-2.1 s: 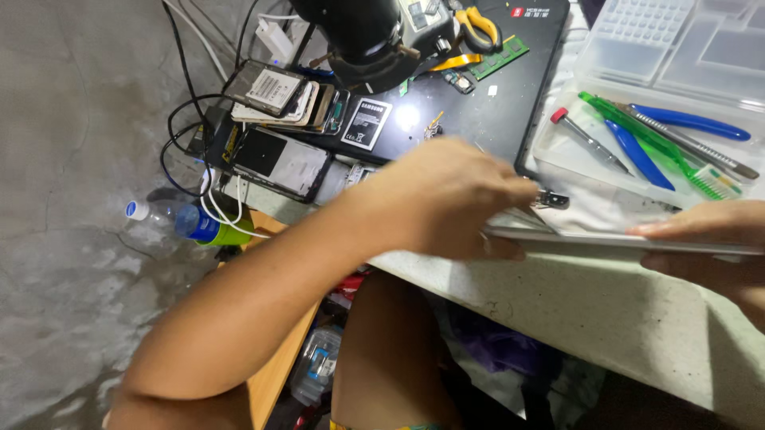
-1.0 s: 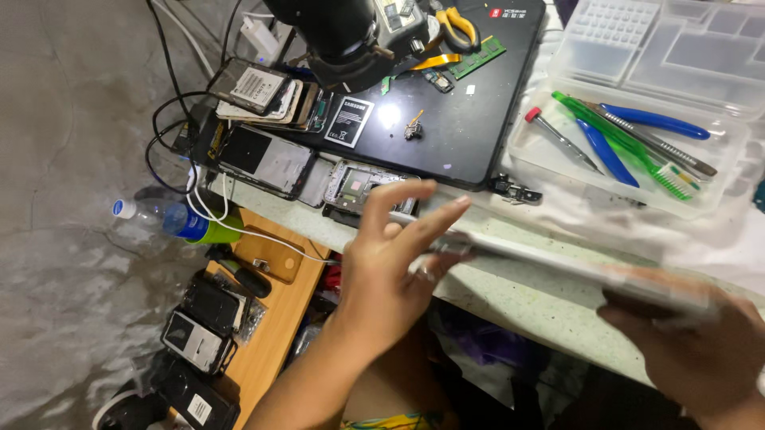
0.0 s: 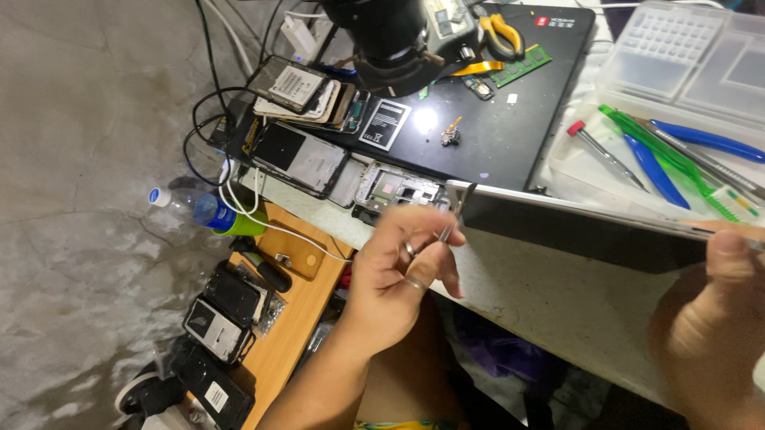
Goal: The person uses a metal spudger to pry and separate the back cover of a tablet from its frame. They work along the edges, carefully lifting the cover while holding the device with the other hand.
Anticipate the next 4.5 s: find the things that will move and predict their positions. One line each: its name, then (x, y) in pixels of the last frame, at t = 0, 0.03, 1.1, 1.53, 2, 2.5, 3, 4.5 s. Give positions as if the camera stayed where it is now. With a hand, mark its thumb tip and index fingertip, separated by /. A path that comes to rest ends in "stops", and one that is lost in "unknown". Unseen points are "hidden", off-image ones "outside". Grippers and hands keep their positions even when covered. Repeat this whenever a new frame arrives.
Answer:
silver tablet: (594, 229) (593, 229) (604, 223) (602, 219) (604, 227) (603, 233) (604, 242) (608, 236)
metal spudger: (449, 229) (455, 229) (565, 302) (571, 304) (577, 317) (591, 272) (614, 193) (639, 181)
left hand: (442, 247)/(449, 218) (442, 249)/(452, 227) (599, 283)/(614, 261) (596, 279)/(618, 258) (614, 286)/(630, 271) (615, 259)/(633, 246) (601, 229)/(619, 218) (607, 225)/(616, 200)
right hand: (722, 240)/(673, 223) (726, 238)/(674, 217) (725, 254)/(686, 263) (723, 258)/(688, 270) (697, 258)/(693, 277) (687, 259)/(698, 276) (682, 255)/(690, 273) (692, 251)/(693, 270)

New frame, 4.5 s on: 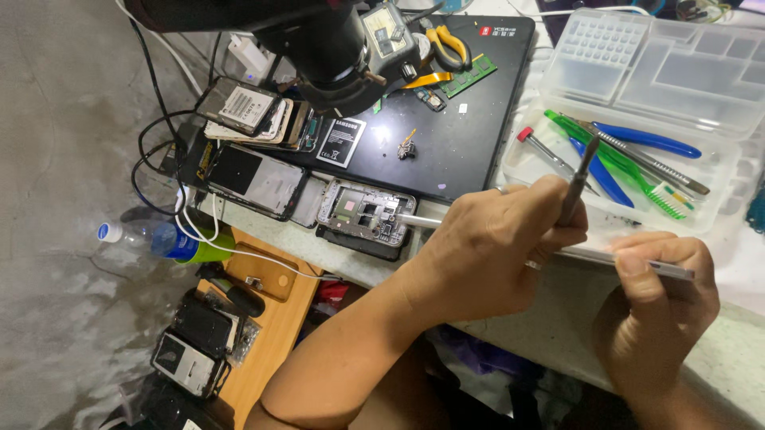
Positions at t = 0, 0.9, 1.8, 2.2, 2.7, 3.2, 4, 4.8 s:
metal spudger: (571, 199) (531, 248) (472, 302) (477, 266) (475, 269) (506, 322) (566, 180) (516, 308)
left hand: (549, 242)/(552, 220) (522, 273)/(547, 248) (511, 270)/(514, 263) (507, 263)/(516, 252) (505, 268)/(519, 264) (522, 291)/(535, 274) (545, 230)/(553, 208) (525, 271)/(539, 268)
right hand: (633, 258)/(637, 275) (558, 257)/(571, 245) (555, 267)/(564, 250) (557, 266)/(570, 256) (559, 269)/(571, 261) (556, 270)/(568, 260) (553, 271)/(568, 262) (549, 270)/(569, 263)

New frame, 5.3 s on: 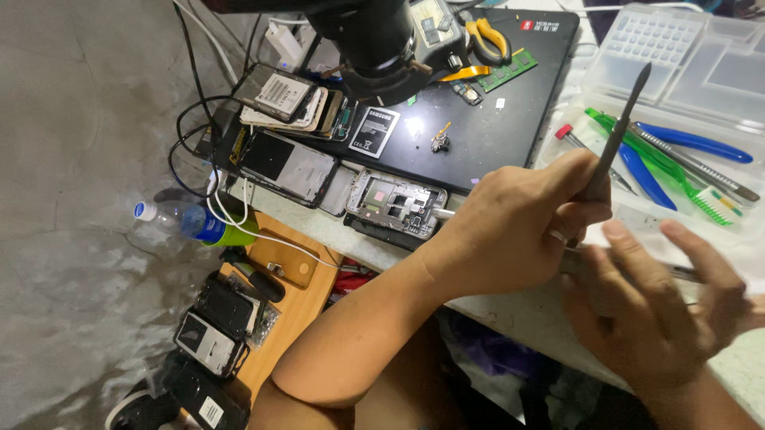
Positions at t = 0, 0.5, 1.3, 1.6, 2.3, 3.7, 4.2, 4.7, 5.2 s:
silver tablet: (591, 248) (575, 247) (570, 248) (566, 244) (572, 250) (567, 250) (581, 252) (584, 251) (582, 242)
metal spudger: (604, 165) (518, 289) (568, 174) (489, 255) (562, 162) (476, 321) (496, 195) (507, 192) (470, 303)
left hand: (571, 214)/(584, 189) (536, 265)/(548, 257) (557, 218)/(549, 205) (510, 265)/(528, 252) (540, 211)/(545, 188) (526, 302)/(504, 273) (533, 220)/(507, 214) (527, 215)/(511, 213) (522, 269)/(500, 248)
right hand: (577, 273)/(599, 261) (571, 274)/(580, 256) (559, 273)/(571, 269) (554, 270)/(564, 252) (550, 273)/(558, 248) (538, 277)/(553, 250) (539, 272)/(553, 248) (529, 271)/(536, 238) (524, 265)/(534, 227)

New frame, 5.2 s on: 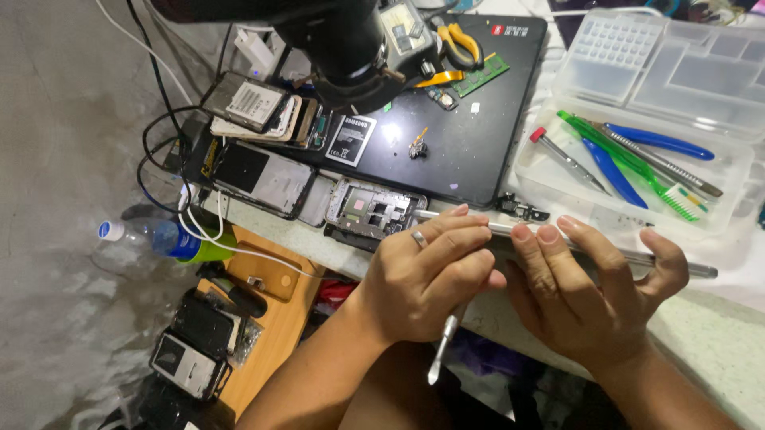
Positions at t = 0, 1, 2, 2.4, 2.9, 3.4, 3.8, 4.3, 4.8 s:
silver tablet: (567, 242) (573, 246) (548, 239) (556, 239) (550, 235) (542, 237) (547, 236) (566, 246) (575, 246)
metal spudger: (458, 311) (479, 198) (425, 299) (452, 209) (391, 236) (405, 300) (430, 307) (454, 171) (458, 219)
left hand: (508, 273)/(485, 253) (508, 215)/(489, 215) (483, 272)/(469, 253) (485, 218)/(471, 214) (457, 228)/(449, 218) (463, 272)/(443, 254) (479, 270)/(456, 253) (482, 201)/(466, 191) (483, 228)/(469, 222)
right hand: (510, 267)/(518, 229) (510, 272)/(512, 235) (505, 275)/(505, 237) (515, 269)/(512, 234) (517, 269)/(514, 236) (515, 273)/(517, 239) (514, 271)/(511, 241) (515, 268)/(503, 244) (500, 268)/(498, 238)

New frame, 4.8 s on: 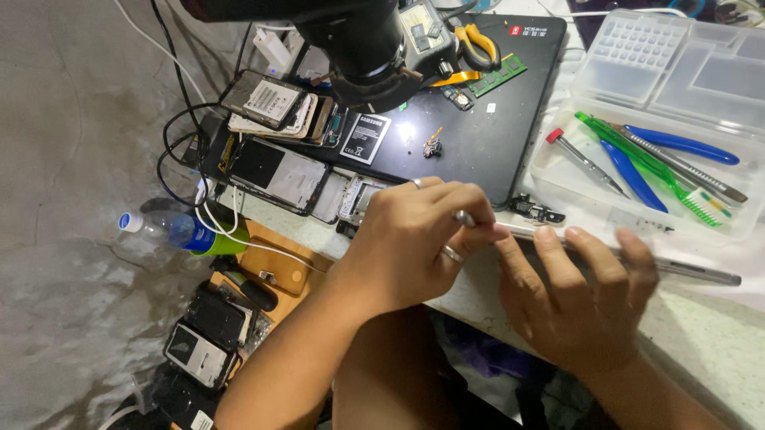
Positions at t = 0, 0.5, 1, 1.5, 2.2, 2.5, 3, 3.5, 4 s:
silver tablet: (586, 248) (578, 247) (571, 250) (546, 240) (536, 244) (538, 244) (557, 242) stops
metal spudger: (467, 220) (445, 310) (459, 174) (389, 241) (382, 297) (390, 299) (415, 290) (422, 298) (432, 187)
left hand: (492, 229)/(478, 222) (484, 265)/(463, 254) (479, 209)/(463, 193) (438, 235)/(432, 224) (440, 264)/(420, 250) (444, 266)/(424, 250) (459, 260)/(439, 245) (468, 256)/(443, 247) (462, 212)/(444, 206)

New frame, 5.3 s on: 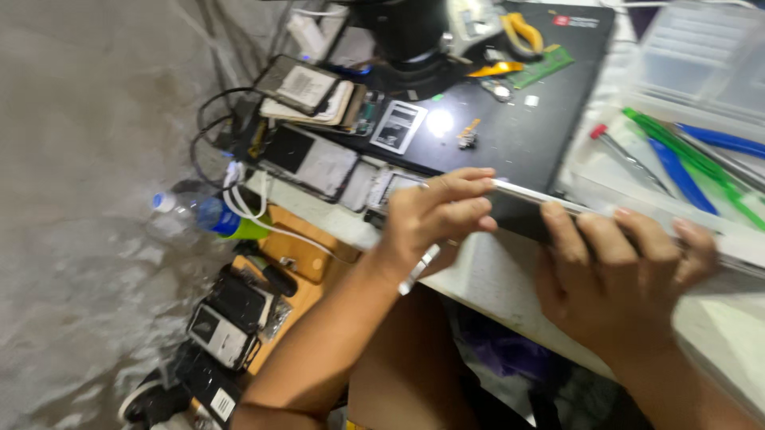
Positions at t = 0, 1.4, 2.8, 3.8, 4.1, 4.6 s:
silver tablet: (592, 217) (626, 235) (595, 233) stops
metal spudger: (435, 248) (472, 268) (646, 322) (677, 306) (661, 312) (682, 383)
left hand: (497, 216)/(485, 204) (536, 241)/(524, 224) (703, 324)/(714, 291) (705, 290)/(734, 287) (694, 302)/(739, 299) (726, 336)/(746, 332)
right hand: (546, 253)/(550, 214) (662, 258)/(742, 227) (657, 289)/(679, 256) (669, 285)/(690, 250) (666, 285)/(685, 253) (649, 290)/(691, 256)

